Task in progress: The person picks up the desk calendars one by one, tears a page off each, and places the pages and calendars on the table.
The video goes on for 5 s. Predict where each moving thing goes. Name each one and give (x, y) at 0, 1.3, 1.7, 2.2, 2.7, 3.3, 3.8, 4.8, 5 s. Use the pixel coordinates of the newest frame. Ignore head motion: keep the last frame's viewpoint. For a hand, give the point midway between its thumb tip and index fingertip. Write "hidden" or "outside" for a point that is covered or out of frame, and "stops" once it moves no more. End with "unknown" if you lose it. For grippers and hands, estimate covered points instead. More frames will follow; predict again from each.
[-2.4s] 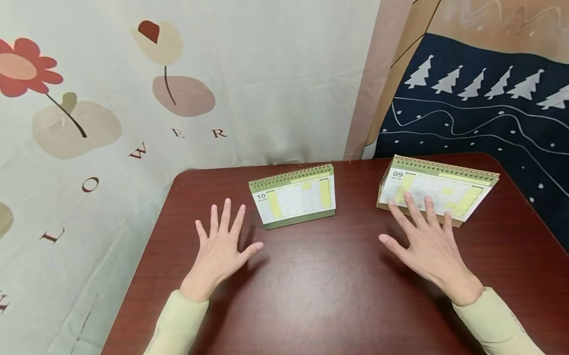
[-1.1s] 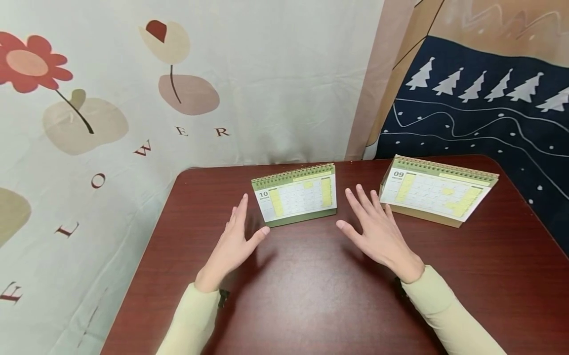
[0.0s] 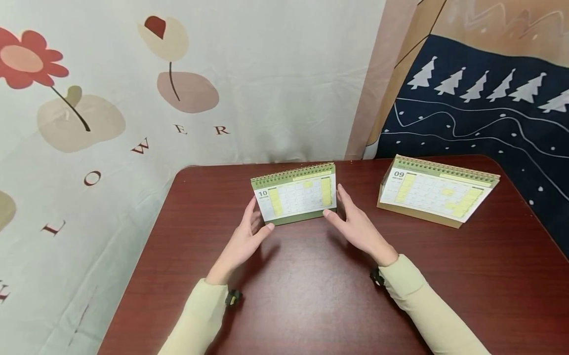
desk calendar with green base: (297, 195) (305, 194) (309, 196) (314, 198) (316, 197) (321, 199) (325, 200) stops
calendar page printed 10 and 09: (297, 193) (305, 191) (309, 192) (314, 193) (316, 192) (321, 194) (325, 194) stops
left hand: (255, 210) (259, 207) (263, 208) (272, 215) (276, 219) (281, 221) stops
right hand: (324, 198) (335, 197) (339, 197) (346, 196) (351, 194) (326, 206) (305, 216) stops

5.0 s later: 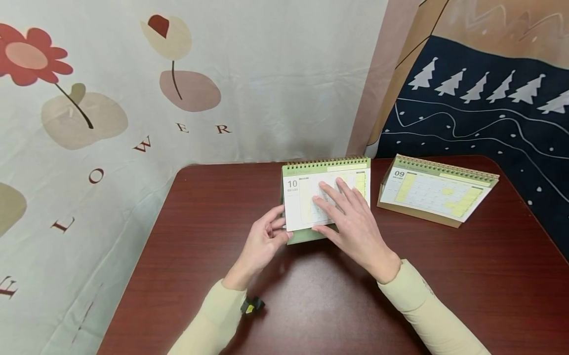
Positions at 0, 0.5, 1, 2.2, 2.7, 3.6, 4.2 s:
calendar page printed 10 and 09: (327, 195) (326, 196) (323, 194) (322, 185) (319, 178) (327, 164) (332, 160)
right hand: (306, 216) (308, 218) (310, 218) (332, 195) (334, 178) (343, 157) (351, 143)

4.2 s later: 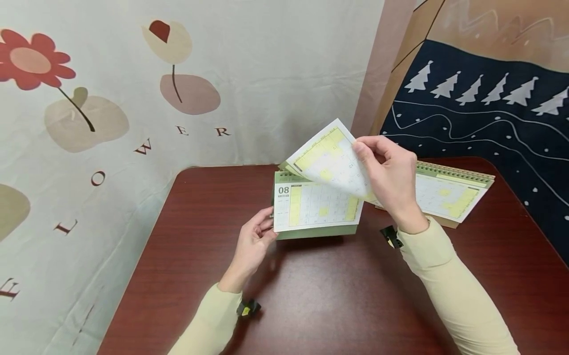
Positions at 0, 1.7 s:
desk calendar with green base: (318, 204) (329, 228)
calendar page printed 10 and 09: (330, 161) (356, 171)
right hand: (348, 144) (359, 133)

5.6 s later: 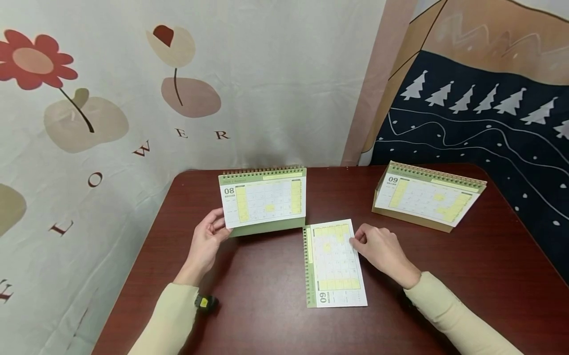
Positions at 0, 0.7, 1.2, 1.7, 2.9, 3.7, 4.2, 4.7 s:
desk calendar with green base: (265, 202) (264, 200) (262, 203) (256, 206) stops
left hand: (223, 219) (224, 217) (222, 218) (213, 219) (210, 225) (335, 217) (365, 193) (374, 185)
right hand: (348, 242) (351, 241) (363, 231) (372, 228) (377, 234) (457, 211) (471, 192) (472, 186)

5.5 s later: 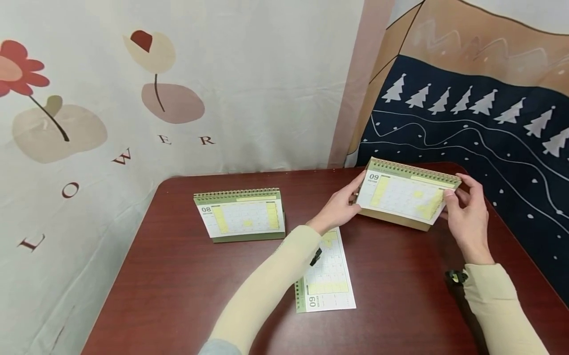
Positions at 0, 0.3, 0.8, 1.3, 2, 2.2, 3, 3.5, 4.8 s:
desk calendar with tan base: (407, 195) (403, 196) (391, 196) (383, 198) (373, 198) (372, 197) (364, 197) stops
calendar page with 09 on front: (408, 192) (404, 192) (392, 192) (383, 193) (374, 193) (373, 192) (365, 192) stops
left hand: (356, 188) (348, 192) (337, 197) (330, 201) (323, 221) (322, 221) (318, 220) stops
right hand: (448, 181) (444, 179) (434, 178) (424, 176) (414, 173) (412, 172) (364, 196) (336, 211) (328, 213)

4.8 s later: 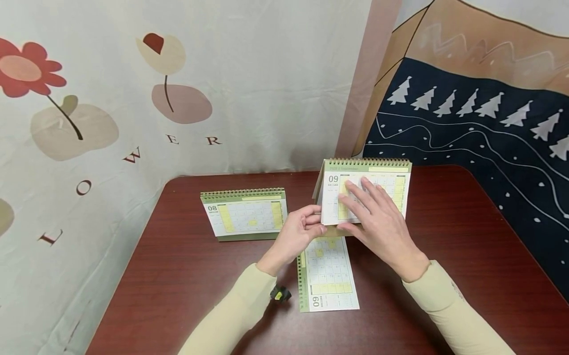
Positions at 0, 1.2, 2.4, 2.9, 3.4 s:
calendar page with 09 on front: (365, 192) (365, 192) (366, 183) (366, 181) (379, 176)
right hand: (332, 212) (338, 218) (363, 203) (381, 186) (393, 162)

